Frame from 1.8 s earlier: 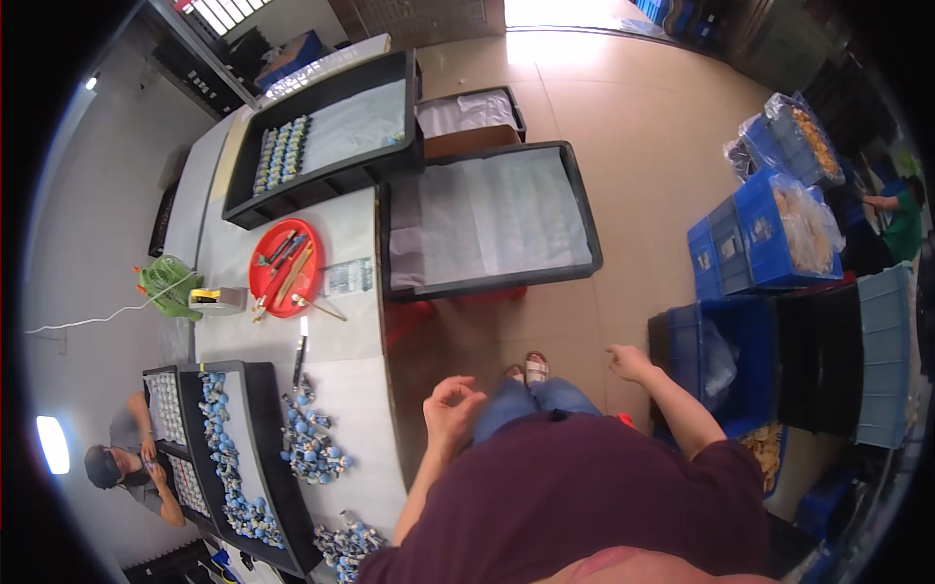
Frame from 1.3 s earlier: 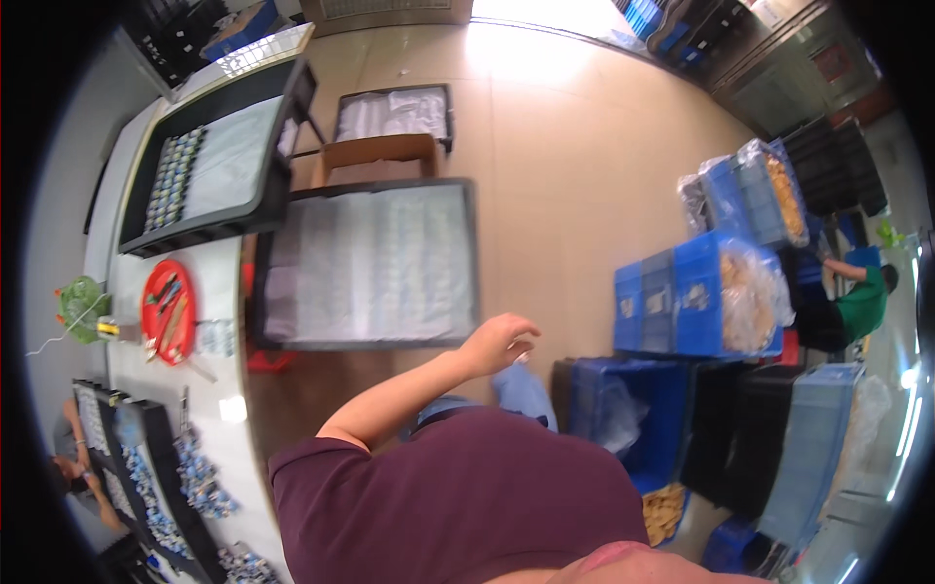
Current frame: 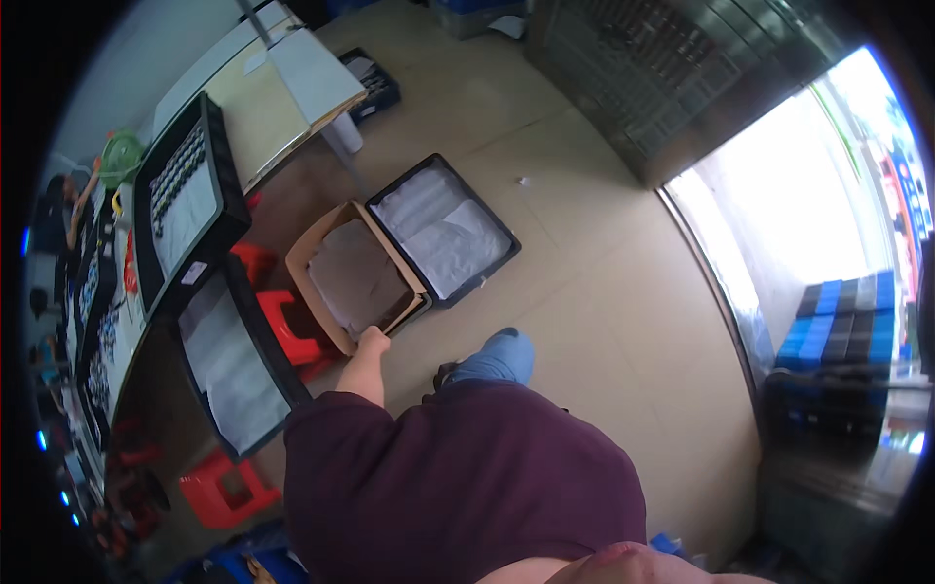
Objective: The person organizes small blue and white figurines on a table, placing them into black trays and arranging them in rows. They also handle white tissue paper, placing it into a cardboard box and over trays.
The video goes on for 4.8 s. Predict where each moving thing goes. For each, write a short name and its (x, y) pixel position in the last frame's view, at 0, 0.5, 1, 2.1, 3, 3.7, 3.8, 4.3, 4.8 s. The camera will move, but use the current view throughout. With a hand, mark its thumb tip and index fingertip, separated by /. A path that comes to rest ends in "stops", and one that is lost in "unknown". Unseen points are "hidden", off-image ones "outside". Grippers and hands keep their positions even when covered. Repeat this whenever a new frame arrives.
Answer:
blue-haired figurine: hidden hidden hidden hidden (348, 72) (348, 95) (350, 98) hidden hidden
left hand: (370, 345)/(367, 342) (459, 208)/(455, 205) (466, 81)/(462, 83) (357, 98)/(352, 100) (352, 73)/(350, 76) (352, 94)/(350, 99) (352, 98)/(350, 102) (362, 91)/(359, 94) (358, 95)/(358, 98)
right hand: (610, 455)/(613, 454) (671, 219)/(669, 215) (610, 100)/(610, 100) (366, 61)/(361, 61) (352, 70)/(351, 74) (351, 55)/(350, 56) stops

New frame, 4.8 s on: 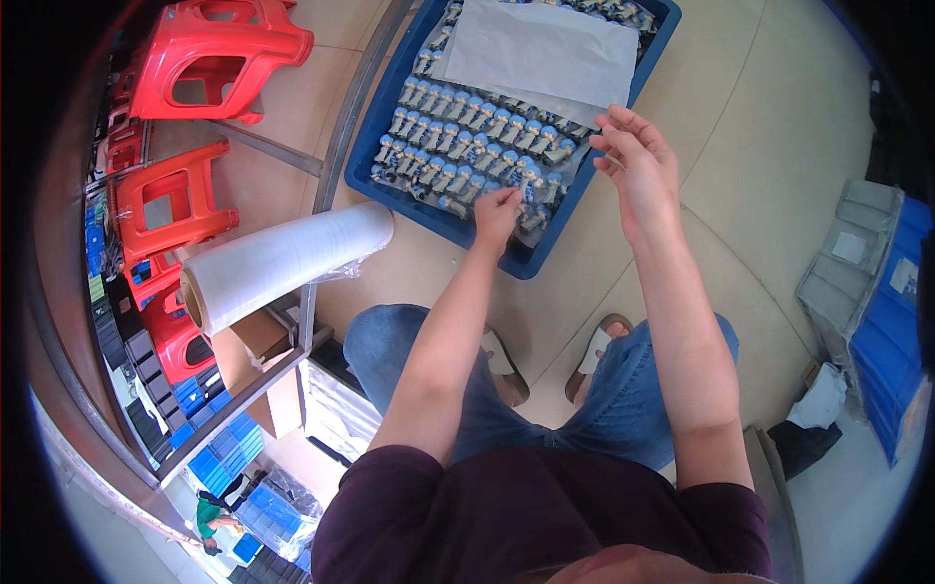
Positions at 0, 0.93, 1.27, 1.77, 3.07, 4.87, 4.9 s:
blue-haired figurine: (526, 180) (527, 177) (539, 153) (533, 150) (553, 143) (544, 149) (546, 146)
blue-haired figurine: hidden hidden hidden hidden (509, 166) (500, 130) (498, 129)
left hand: (521, 194)/(519, 191) (519, 190)/(523, 185) (524, 172)/(529, 163) (520, 168)/(527, 158) (506, 164)/(512, 163) (499, 146)/(490, 139) (494, 145)/(485, 137)
right hand: (616, 129)/(610, 112) (598, 131)/(599, 112) (546, 182)/(549, 157) (543, 175)/(544, 154) (554, 162)/(561, 144) (549, 172)/(556, 150) (550, 171)/(557, 149)

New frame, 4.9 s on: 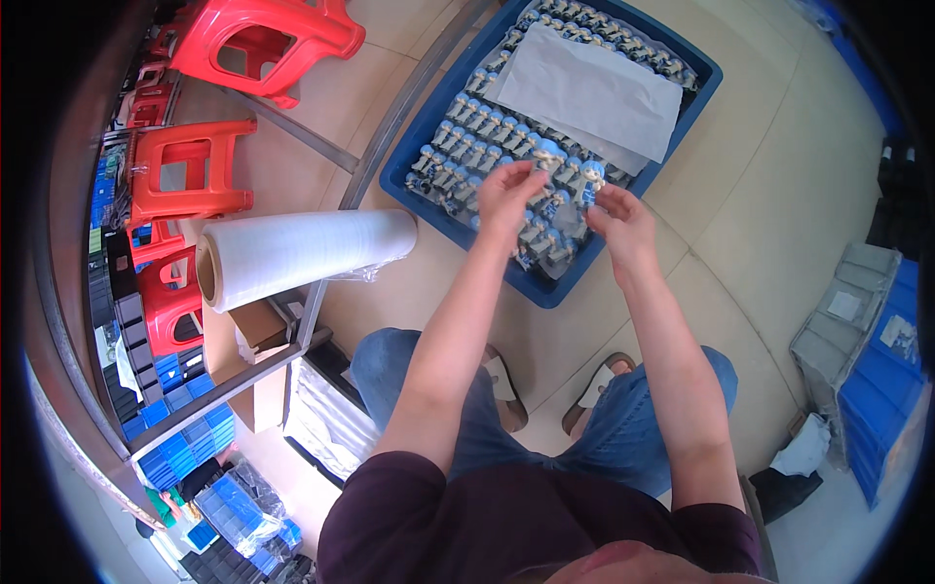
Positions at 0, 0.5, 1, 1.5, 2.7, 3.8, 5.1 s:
blue-haired figurine: (590, 184) (600, 180) (596, 186) (594, 180) (579, 180) (566, 173) hidden
blue-haired figurine: (545, 161) (510, 181) hidden hidden hidden hidden hidden
left hand: (539, 174)/(530, 166) (514, 185)/(504, 176) (518, 156)/(519, 143) (523, 151)/(514, 138) (547, 171)/(555, 163) (558, 191)/(558, 171) unknown
right hand: (592, 208)/(599, 188) (600, 205)/(608, 185) (598, 212)/(606, 190) (595, 208)/(601, 186) (582, 208)/(588, 184) (572, 200)/(575, 176) unknown

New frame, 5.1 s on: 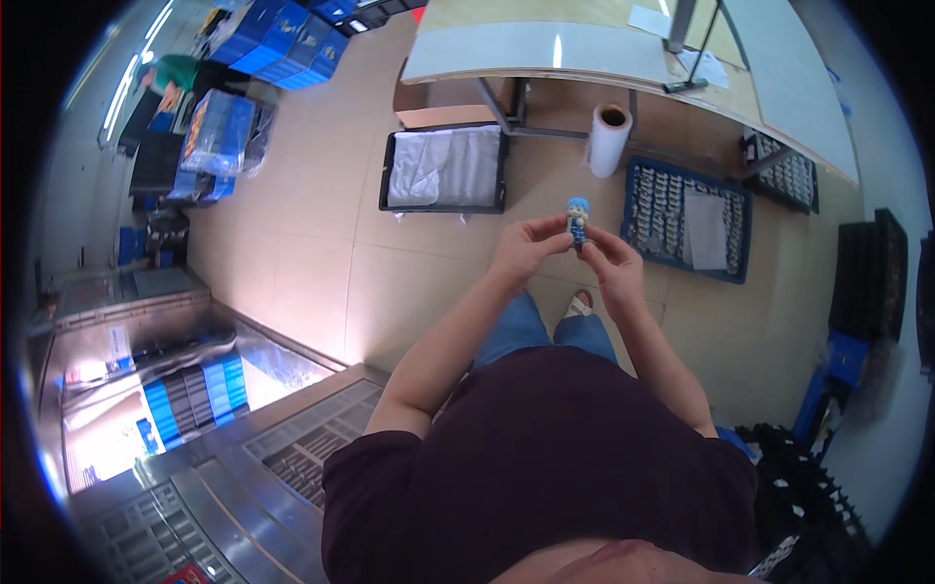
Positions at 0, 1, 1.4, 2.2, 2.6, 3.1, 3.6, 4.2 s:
blue-haired figurine: (579, 223) (337, 164) (269, 121) (267, 53) outside outside outside outside
left hand: (569, 237)/(571, 219) (298, 253)/(304, 245) (286, 292)/(286, 289) (233, 218)/(233, 217) (271, 93)/(274, 91) (286, 65)/(288, 66) outside outside
right hand: (586, 247)/(585, 227) (339, 170)/(339, 162) (273, 128)/(273, 123) (267, 57)/(270, 54) outside outside outside outside

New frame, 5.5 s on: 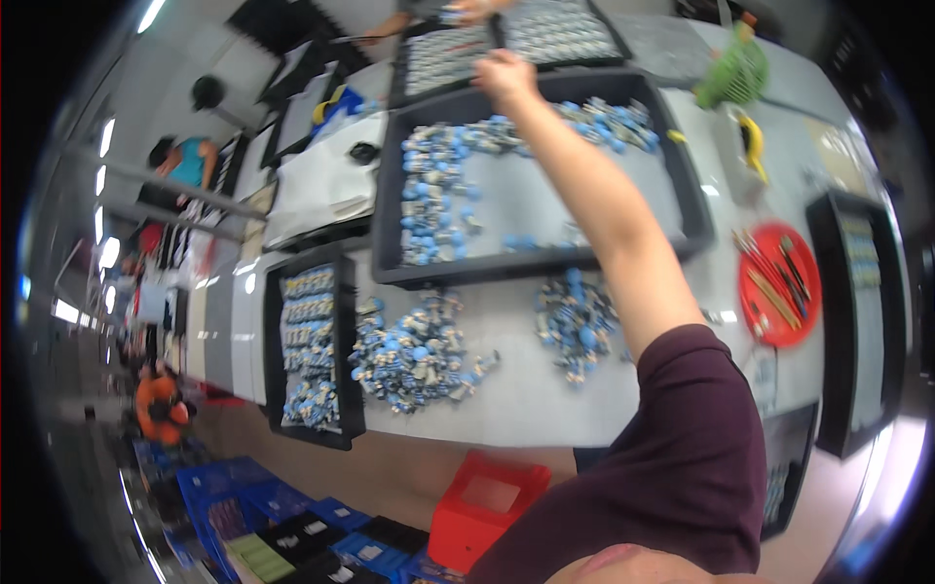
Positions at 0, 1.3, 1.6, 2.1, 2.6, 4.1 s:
white tissue paper sheet: (802, 531) (802, 531) (802, 531) (801, 496) (840, 555) (794, 524)
left hand: (487, 506)/(485, 502) (727, 555)/(730, 551) (722, 532)/(729, 524) (697, 524)/(701, 515) (762, 564)/(767, 546) (734, 511)/(733, 494)
right hand: (477, 66)/(489, 54) (743, 572)/(754, 567) (750, 515)/(762, 514) (750, 479)/(753, 477) (782, 534)/(791, 526) (769, 481)/(788, 465)

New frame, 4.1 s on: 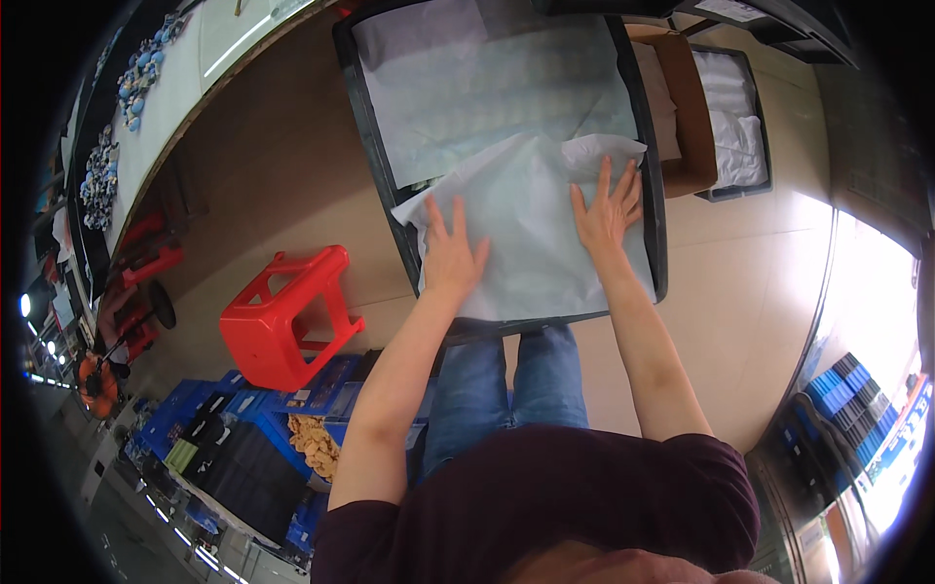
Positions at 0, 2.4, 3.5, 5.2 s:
white tissue paper sheet: (523, 231) (413, 214) stops
red plastic stool: (289, 321) (269, 322) (301, 322) hidden
left hand: (485, 242)/(461, 203) (298, 308)/(294, 306) (328, 271)/(329, 273) (227, 183)/(232, 178)
right hand: (576, 190)/(608, 158) (441, 195)/(461, 156) (497, 205)/(506, 200) (474, 184)/(487, 191)

